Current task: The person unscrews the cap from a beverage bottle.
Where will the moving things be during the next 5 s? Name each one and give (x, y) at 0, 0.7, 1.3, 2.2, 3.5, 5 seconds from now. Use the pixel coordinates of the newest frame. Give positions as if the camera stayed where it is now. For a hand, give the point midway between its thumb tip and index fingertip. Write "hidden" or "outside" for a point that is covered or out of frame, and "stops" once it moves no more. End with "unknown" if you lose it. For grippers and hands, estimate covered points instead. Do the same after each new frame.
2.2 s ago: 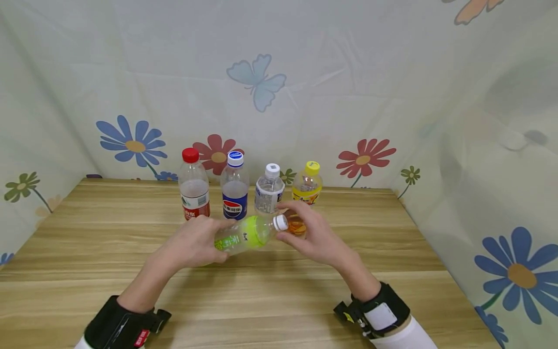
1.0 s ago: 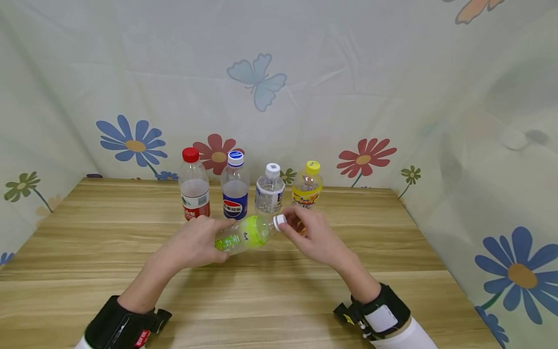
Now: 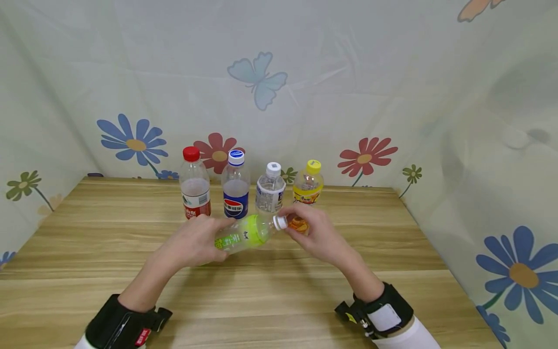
green-label plastic bottle: (236, 237) (238, 233) (239, 234) (238, 234) (233, 224) (241, 227)
white bottle cap: (281, 222) (281, 214) (283, 217) (282, 219) (275, 242) (267, 258)
left hand: (240, 237) (243, 235) (244, 236) (242, 236) (239, 225) (248, 228)
right hand: (286, 222) (288, 213) (287, 216) (288, 218) (279, 242) (263, 242)

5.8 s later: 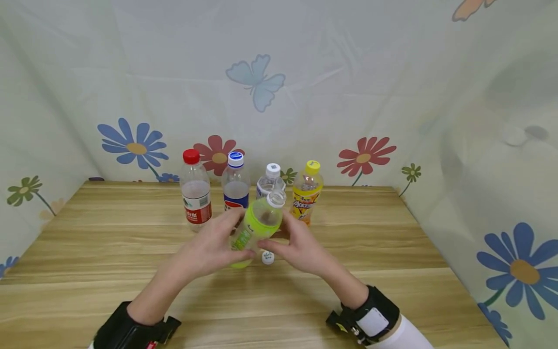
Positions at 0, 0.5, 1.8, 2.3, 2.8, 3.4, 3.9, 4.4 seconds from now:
green-label plastic bottle: (252, 231) (269, 228) (337, 209) (334, 202) stops
red-and-white-label water bottle: (196, 195) (196, 195) (196, 195) (196, 195) (198, 194) (199, 196) (195, 201) (205, 212)
red bottle cap: (191, 156) (191, 156) (191, 156) (191, 156) (194, 156) (196, 160) (202, 164) (226, 180)
left hand: (260, 234) (253, 231) (197, 199) (195, 182) (200, 181) (203, 185) (204, 189) (217, 205)
right hand: (265, 226) (277, 223) (342, 201) (340, 197) (339, 195) (348, 191) (365, 174) (322, 202)

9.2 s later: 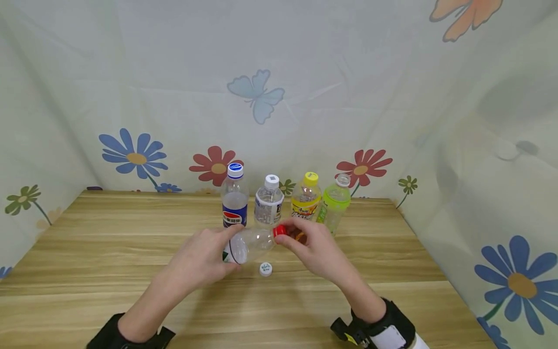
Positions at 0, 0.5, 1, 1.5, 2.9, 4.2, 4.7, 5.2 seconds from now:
red-and-white-label water bottle: (235, 249) (234, 250) (234, 249) (234, 249) (234, 250) (228, 246) (210, 233) (195, 226)
red bottle cap: (280, 232) (280, 232) (281, 233) (280, 232) (280, 231) (286, 230) (284, 252) (284, 261)
left hand: (250, 245) (250, 245) (250, 245) (249, 245) (249, 246) (243, 241) (223, 229) (209, 221)
right hand: (280, 233) (280, 233) (281, 234) (279, 229) (280, 227) (284, 231) (285, 254) (284, 263)

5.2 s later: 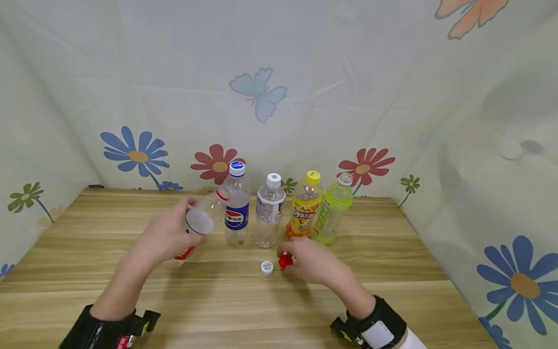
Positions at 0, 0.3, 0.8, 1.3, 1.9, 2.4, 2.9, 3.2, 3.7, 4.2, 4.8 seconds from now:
red-and-white-label water bottle: (197, 225) (194, 221) (193, 217) (195, 214) (199, 209) stops
yellow iced tea bottle with yellow cap: (304, 208) (304, 208) (304, 208) (304, 208) (304, 208) (304, 208) (304, 208) (304, 208) (303, 211) (302, 217) (300, 223)
left hand: (210, 219) (207, 216) (203, 211) (203, 209) (206, 204) (205, 199) (196, 199) (195, 201) (195, 200) (190, 199) (205, 204)
right hand: (286, 262) (285, 264) (285, 265) (283, 266) (284, 261) (299, 220) (315, 184) (311, 184) (309, 189) (310, 194) (314, 198)

